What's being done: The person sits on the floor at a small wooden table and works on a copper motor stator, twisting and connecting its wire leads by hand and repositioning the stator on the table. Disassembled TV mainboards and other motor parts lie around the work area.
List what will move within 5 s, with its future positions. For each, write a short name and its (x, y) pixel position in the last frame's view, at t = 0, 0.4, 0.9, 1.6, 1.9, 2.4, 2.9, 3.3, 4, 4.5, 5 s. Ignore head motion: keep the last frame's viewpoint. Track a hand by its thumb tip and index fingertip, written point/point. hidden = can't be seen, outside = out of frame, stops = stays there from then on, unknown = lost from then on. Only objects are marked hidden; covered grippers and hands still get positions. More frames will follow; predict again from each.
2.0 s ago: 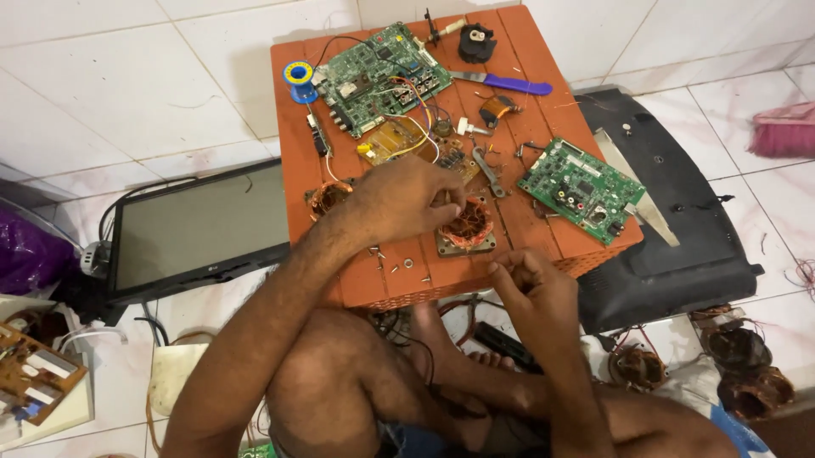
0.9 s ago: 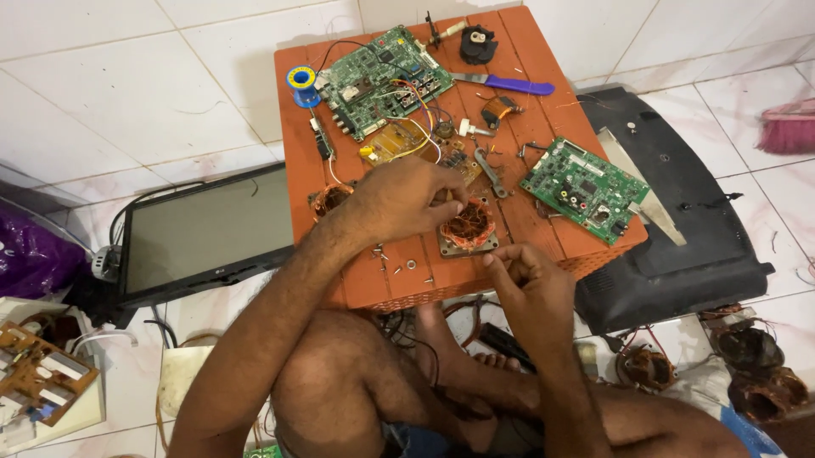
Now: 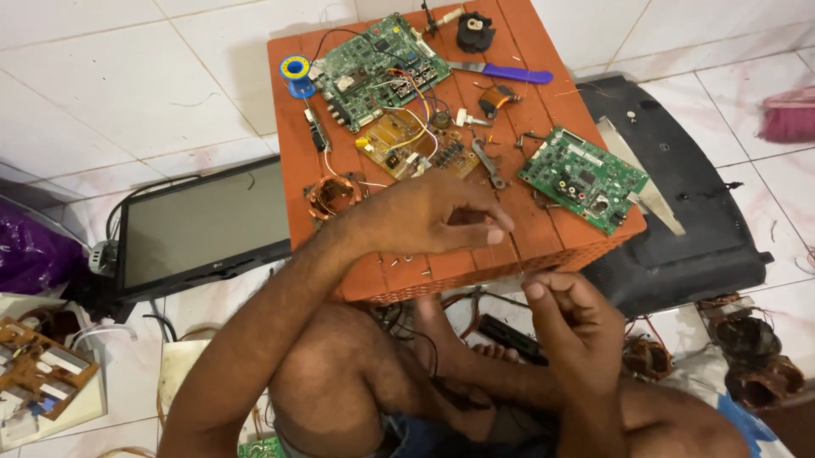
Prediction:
copper-wound motor stator: (466, 218) (472, 223) (474, 228) (474, 227) (473, 227) (473, 226) (477, 226) (477, 225) (487, 232) (476, 228) (476, 228)
thin copper wire strand: (517, 258) (510, 258) (514, 253) (503, 248) (499, 250) (494, 249) (483, 256) (510, 261) (522, 273) (509, 251) (493, 249)
left hand: (493, 240)/(503, 231) (487, 247)/(485, 243) (499, 222)/(492, 215) (477, 208)/(477, 203) (477, 206)/(477, 203) (476, 207)/(477, 208) (475, 212)/(473, 209) (489, 234)/(474, 234) (523, 260)/(522, 260) (504, 221)/(500, 224) (481, 209)/(481, 206)
right hand: (533, 291)/(527, 286) (527, 274)/(525, 274) (527, 282)/(529, 285) (518, 281)/(521, 286) (511, 285)/(517, 291) (501, 284)/(505, 288) (480, 289)/(480, 289) (521, 293)/(523, 295) (513, 290)/(505, 282) (516, 275)/(509, 281) (495, 273)/(485, 287)

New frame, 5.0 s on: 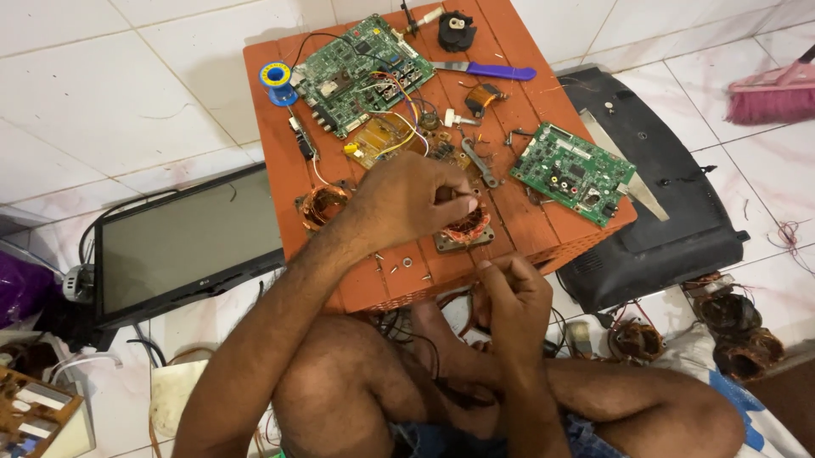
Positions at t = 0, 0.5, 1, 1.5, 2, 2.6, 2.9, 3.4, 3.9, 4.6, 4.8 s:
copper-wound motor stator: (462, 221) (463, 221) (463, 221) (464, 221) (464, 221) (465, 200) (465, 200) (465, 200) (461, 221) stops
thin copper wire strand: (480, 242) (477, 242) (472, 238) (469, 237) (490, 251) (510, 280) (506, 266) (507, 273) (493, 250) (491, 241) (488, 234)
left hand: (466, 202)/(466, 199) (463, 208)/(463, 195) (456, 211)/(453, 197) (459, 210)/(457, 198) (472, 236)/(476, 232) (501, 273)/(508, 270) (504, 265)/(489, 255) (500, 262)/(489, 263) (465, 214)/(445, 216) (455, 216)/(449, 207) (452, 213)/(448, 206)
right hand: (484, 265)/(475, 280) (484, 263)/(476, 279) (479, 253)/(472, 272) (476, 251)/(468, 262) (497, 266)/(484, 260) (493, 284)/(493, 261) (498, 277)/(514, 244) (505, 286)/(523, 259) (507, 272)/(507, 270) (514, 256)/(526, 263) (509, 251)/(518, 262)

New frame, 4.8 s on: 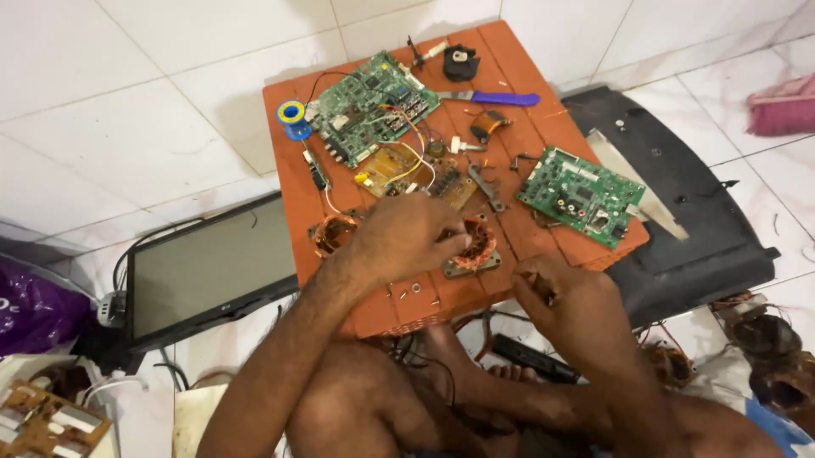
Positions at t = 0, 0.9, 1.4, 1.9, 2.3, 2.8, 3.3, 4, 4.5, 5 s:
thin copper wire strand: (498, 261) (495, 266) (497, 260) (495, 252) (495, 252) (493, 255) (488, 261) (484, 257) (482, 257) (488, 264)
left hand: (461, 241)/(458, 233) (462, 241)/(458, 241) (462, 240)/(458, 236) (458, 240)/(457, 237) (459, 242)/(459, 238) (458, 239)/(440, 247) (453, 239)/(433, 253) (454, 238)/(457, 238) stops
right hand: (519, 278)/(528, 288) (516, 275)/(521, 287) (519, 275)/(522, 275) (518, 263)/(523, 260) (515, 258)/(517, 256) (511, 269)/(512, 265) (503, 279)/(505, 273) (498, 273)/(503, 263) (494, 275)/(503, 263) (501, 283)/(506, 273)

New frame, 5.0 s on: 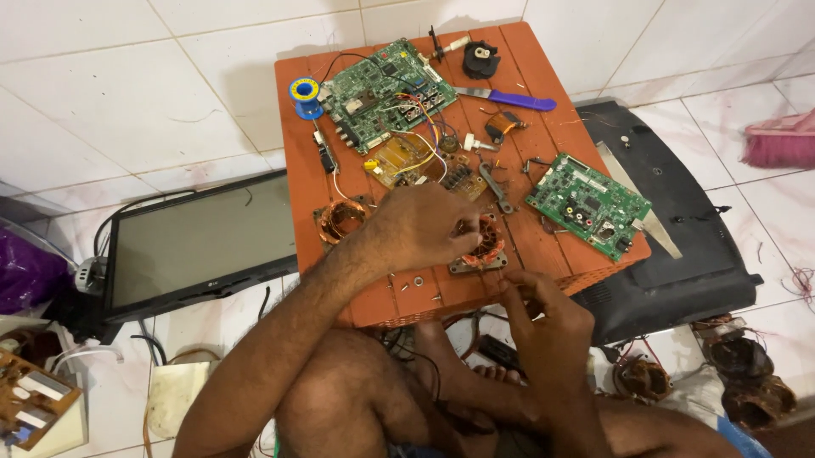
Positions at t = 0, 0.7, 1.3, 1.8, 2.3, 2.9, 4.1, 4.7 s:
left hand: (463, 239)/(460, 238) (464, 230)/(459, 233) (473, 236)/(471, 231) (476, 241)/(479, 227) (466, 235)/(464, 241) (464, 238)/(428, 250) (467, 236)/(464, 243) (472, 233)/(474, 241)
right hand: (505, 287)/(510, 278) (520, 279)/(522, 281) (525, 271)/(529, 284) (528, 262)/(528, 276) (512, 279)/(514, 279) (513, 280)/(511, 280) (510, 276)/(505, 276) (507, 274)/(509, 278)

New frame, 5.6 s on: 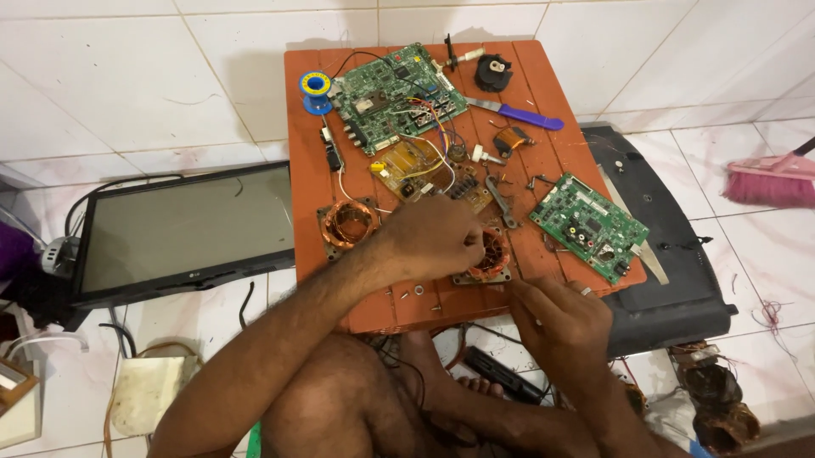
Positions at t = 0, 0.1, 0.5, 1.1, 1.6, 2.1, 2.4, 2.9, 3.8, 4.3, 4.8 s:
left hand: (464, 247)/(437, 259) (464, 249)/(440, 262) (469, 253)/(461, 262) (472, 258)/(482, 259) (473, 257)/(480, 260) (474, 255)/(481, 259) (473, 257)/(480, 261) (475, 255)/(481, 258) (473, 255)/(476, 258) (473, 253)/(475, 253) (468, 248)/(462, 253)
right hand: (515, 290)/(513, 287) (518, 290)/(513, 285) (522, 292)/(515, 283) (527, 278)/(520, 279) (525, 286)/(525, 279) (511, 305)/(514, 301) (511, 308)/(513, 303) (520, 298)/(522, 298) (515, 295)/(516, 293) (509, 293)/(512, 287) (505, 292)/(511, 290)

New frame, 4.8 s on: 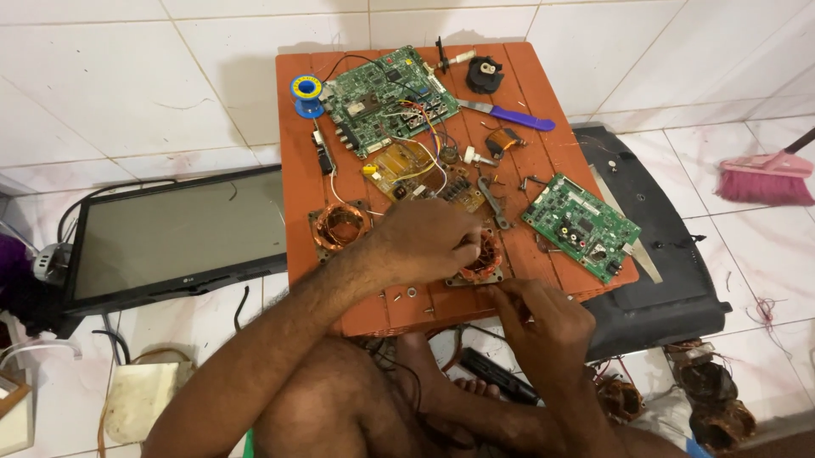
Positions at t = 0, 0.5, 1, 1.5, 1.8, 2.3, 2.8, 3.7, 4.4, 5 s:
thin copper wire strand: (486, 274) (488, 274) (488, 271) (491, 247) (478, 211) (480, 185) (556, 150) (477, 223) (468, 212) hidden
left hand: (461, 247)/(455, 252) (464, 257)/(444, 259) (475, 254)/(462, 254) (478, 196)/(469, 204) (456, 161)/(457, 167) (422, 141)/(437, 150) (486, 239)/(498, 221) (455, 202)/(440, 210) (467, 191)/(452, 208) (460, 224)/(453, 224)
right hand: (498, 291)/(504, 289) (499, 289)/(505, 288) (494, 291)/(502, 286) (505, 315)/(513, 293) (501, 274)/(506, 253) (519, 213)/(501, 214) (646, 64)/(621, 72) (500, 244)/(501, 232) (464, 222)/(464, 221) (592, 110)/(588, 106)

